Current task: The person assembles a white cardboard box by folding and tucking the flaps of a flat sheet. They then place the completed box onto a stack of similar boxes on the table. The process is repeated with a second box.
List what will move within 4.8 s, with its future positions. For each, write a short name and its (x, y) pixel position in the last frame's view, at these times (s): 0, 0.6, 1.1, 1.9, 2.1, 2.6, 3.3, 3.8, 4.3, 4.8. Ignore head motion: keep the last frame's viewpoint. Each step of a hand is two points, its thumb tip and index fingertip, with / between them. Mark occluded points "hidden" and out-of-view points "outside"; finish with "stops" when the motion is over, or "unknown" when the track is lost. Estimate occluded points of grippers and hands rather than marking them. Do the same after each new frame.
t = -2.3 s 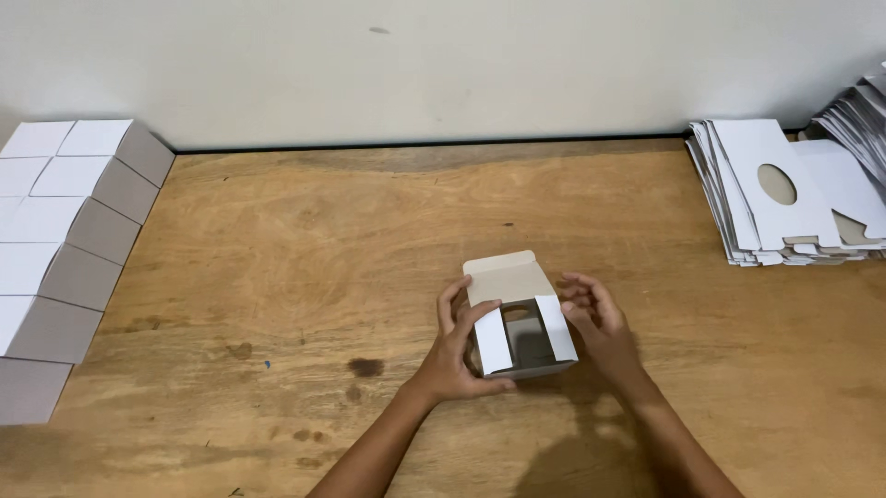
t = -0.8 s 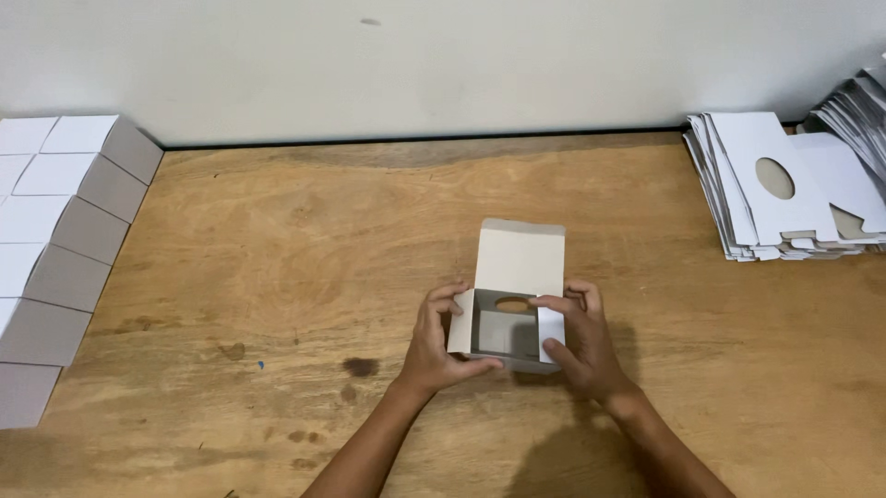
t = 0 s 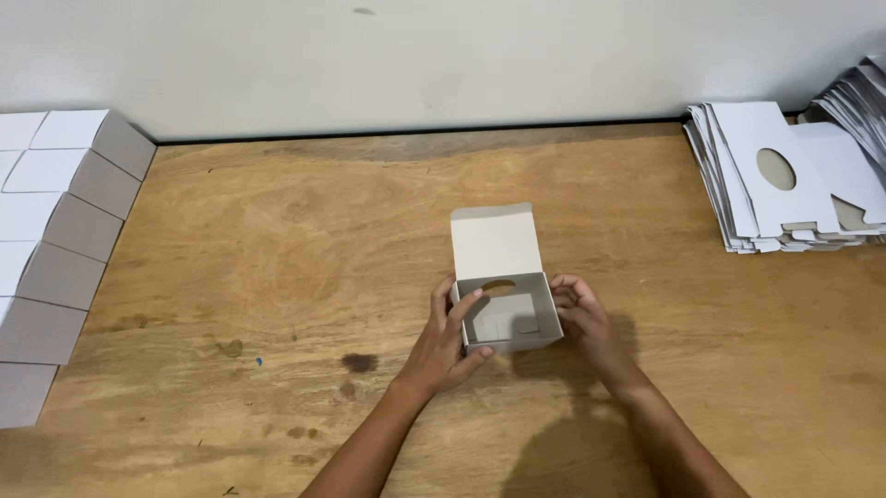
white cardboard box with oval window: (507, 308) (508, 308) (520, 308) (517, 323) (522, 328) (515, 332) (517, 337) (511, 332) (507, 323) (512, 321)
left hand: (495, 347)/(482, 288) (496, 342)/(468, 279) (502, 352)/(437, 275) (505, 365)/(451, 333) (503, 372)/(500, 321) (503, 384)/(486, 358) (503, 381)/(507, 352) (508, 399)/(457, 345) (478, 353)/(434, 317) (482, 349)/(479, 310)
right hand: (561, 314)/(554, 283) (559, 312)/(556, 284) (573, 312)/(605, 264) (548, 378)/(553, 348) (551, 384)/(570, 358) (551, 392)/(569, 368) (545, 408)/(546, 359) (624, 391)/(591, 357) (559, 333)/(571, 293) (608, 337)/(565, 269)

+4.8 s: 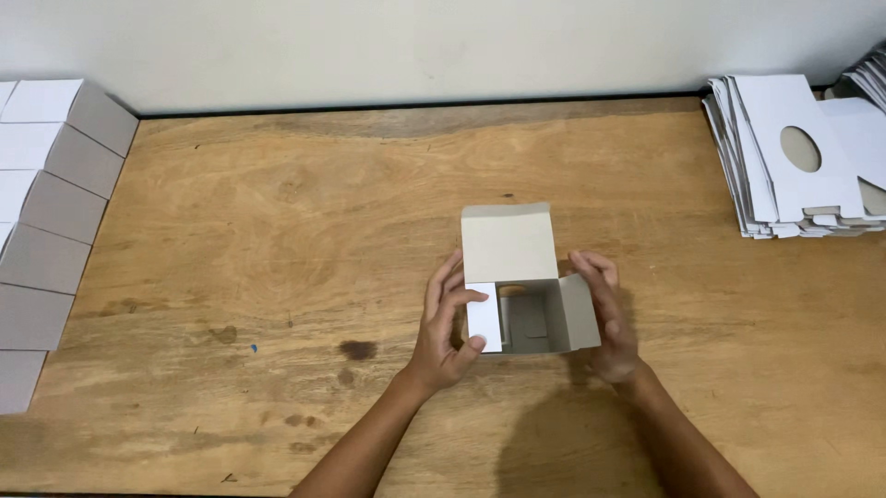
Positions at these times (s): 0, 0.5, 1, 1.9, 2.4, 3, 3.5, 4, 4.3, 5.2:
left hand: (487, 343)/(484, 300) (488, 334)/(480, 297) (488, 333)/(478, 312) (492, 360)/(476, 311) (495, 345)/(486, 327) (489, 348)/(490, 334) (487, 348)/(502, 336) stops
right hand: (619, 329)/(574, 256) (542, 320)/(557, 256) (542, 320)/(552, 265) (563, 368)/(548, 303) (553, 338)/(546, 314) (555, 343)/(539, 327) (562, 350)/(539, 333) (558, 349)/(538, 334) stops

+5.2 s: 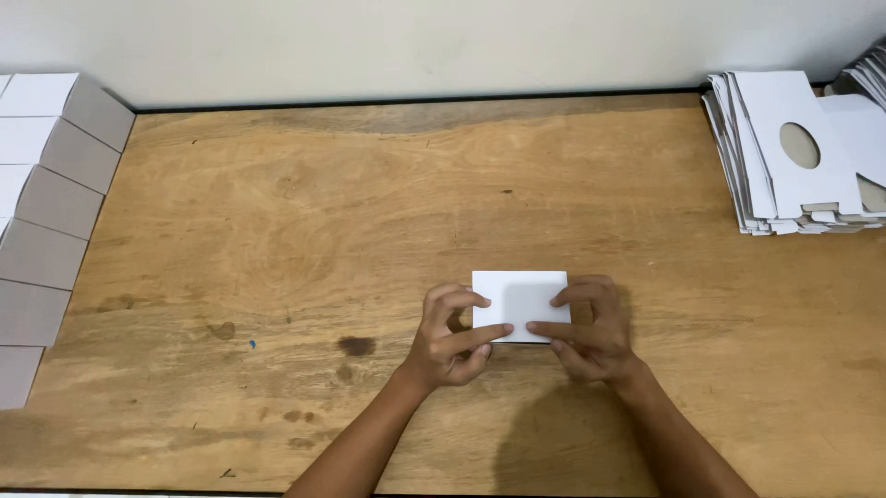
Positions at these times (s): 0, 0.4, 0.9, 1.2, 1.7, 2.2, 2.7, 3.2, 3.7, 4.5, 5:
white cardboard box with oval window: (522, 307) (521, 303) (504, 279) (496, 272) (506, 270) (502, 279) (503, 286) (502, 288) (506, 288) (278, 358) outside
left hand: (487, 347)/(505, 330) (488, 337)/(506, 319) (463, 291)/(446, 264) (507, 331)/(449, 248) (459, 289)/(464, 287) (479, 307)/(448, 253) (494, 314)/(451, 245) (489, 317)/(450, 249) (494, 323)/(450, 257) (247, 391)/(217, 325) outside
right hand: (554, 343)/(534, 329) (545, 335)/(540, 289) (519, 343)/(560, 254) (527, 328)/(544, 266) (523, 318)/(554, 268) (531, 318)/(558, 256) (529, 326)/(554, 255) (527, 328)/(555, 259) (530, 329)/(545, 266) (323, 407)/(323, 344) outside

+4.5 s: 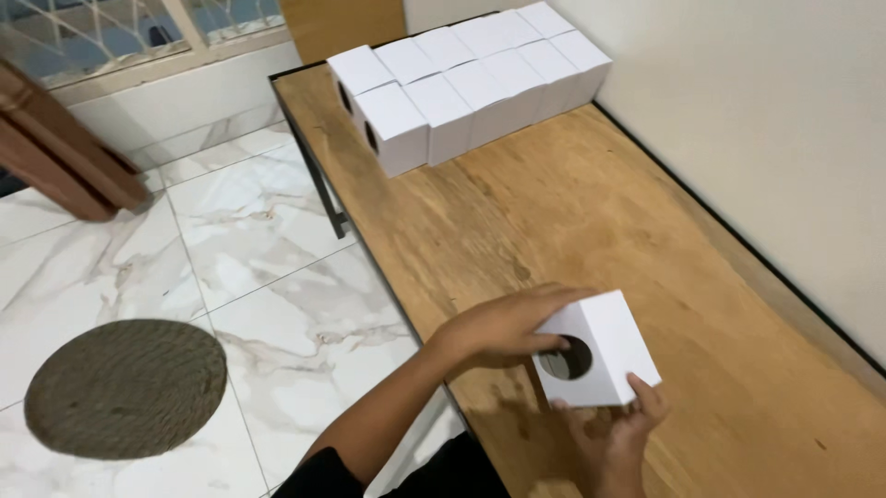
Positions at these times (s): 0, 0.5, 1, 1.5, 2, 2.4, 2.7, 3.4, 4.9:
white cardboard box with oval window: (595, 350) (382, 201) (328, 119) (324, 109) (332, 101) (335, 100) (336, 100) (331, 105) hidden
left hand: (566, 346)/(600, 292) (353, 200)/(353, 164) (310, 109)/(294, 98) (310, 100)/(288, 84) (322, 101)/(293, 81) (332, 108)/(300, 91) (334, 112)/(301, 92) (329, 111)/(294, 99) outside
right hand: (554, 402)/(633, 380) (370, 261)/(393, 217) (326, 167)/(347, 114) (329, 175)/(341, 120) (342, 192)/(342, 129) (338, 191)/(350, 130) (342, 182)/(351, 136) (356, 224)/(354, 177) outside

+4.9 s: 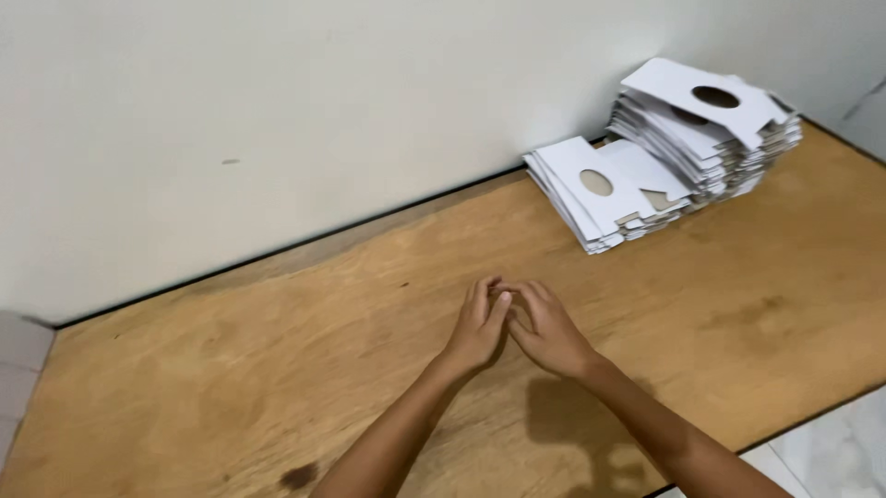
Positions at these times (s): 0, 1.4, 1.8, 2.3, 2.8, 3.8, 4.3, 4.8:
white cardboard box blank with oval window: (613, 181) (618, 170) (613, 174) (611, 173) (617, 160) (466, 230) (373, 271) (360, 287)
left hand: (508, 292)/(500, 278) (587, 213)/(581, 194) (581, 204)/(570, 195) (588, 199)/(574, 192) (582, 211)/(576, 199) (454, 217)/(431, 248) (364, 276)/(383, 270) (363, 306)/(368, 278)
right hand: (507, 316)/(496, 284) (603, 208)/(650, 178) (585, 210)/(631, 191) (586, 212)/(633, 188) (580, 234)/(634, 190) (488, 296)/(482, 279) (438, 323)/(460, 315) (428, 320)/(443, 296)

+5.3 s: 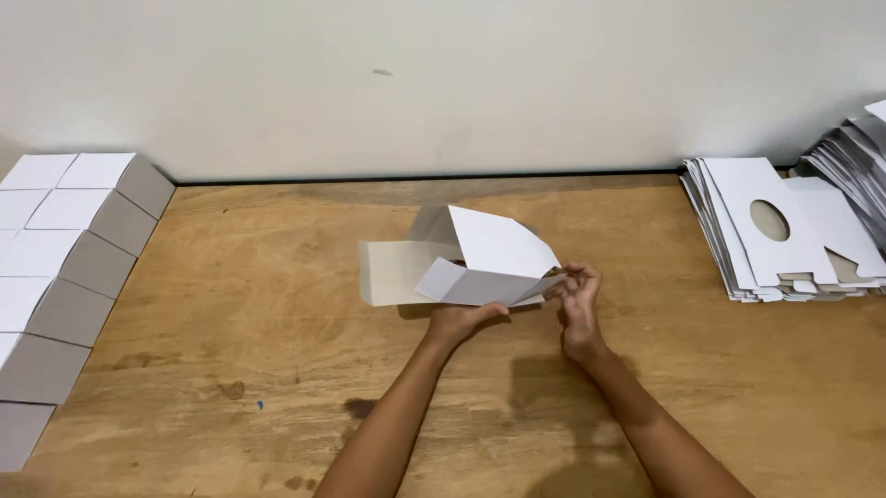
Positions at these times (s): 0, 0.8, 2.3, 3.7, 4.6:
white cardboard box blank with oval window: (478, 260) (502, 243) (515, 265) (500, 275) (505, 277)
left hand: (510, 319)/(484, 281) (505, 296)/(450, 233) (499, 290)/(478, 246) (469, 286)/(472, 258) (491, 294)/(469, 255)
right hand: (570, 297)/(575, 266) (549, 286)/(571, 251) (553, 288)/(546, 286) (529, 293)/(525, 290) (536, 285)/(534, 285)

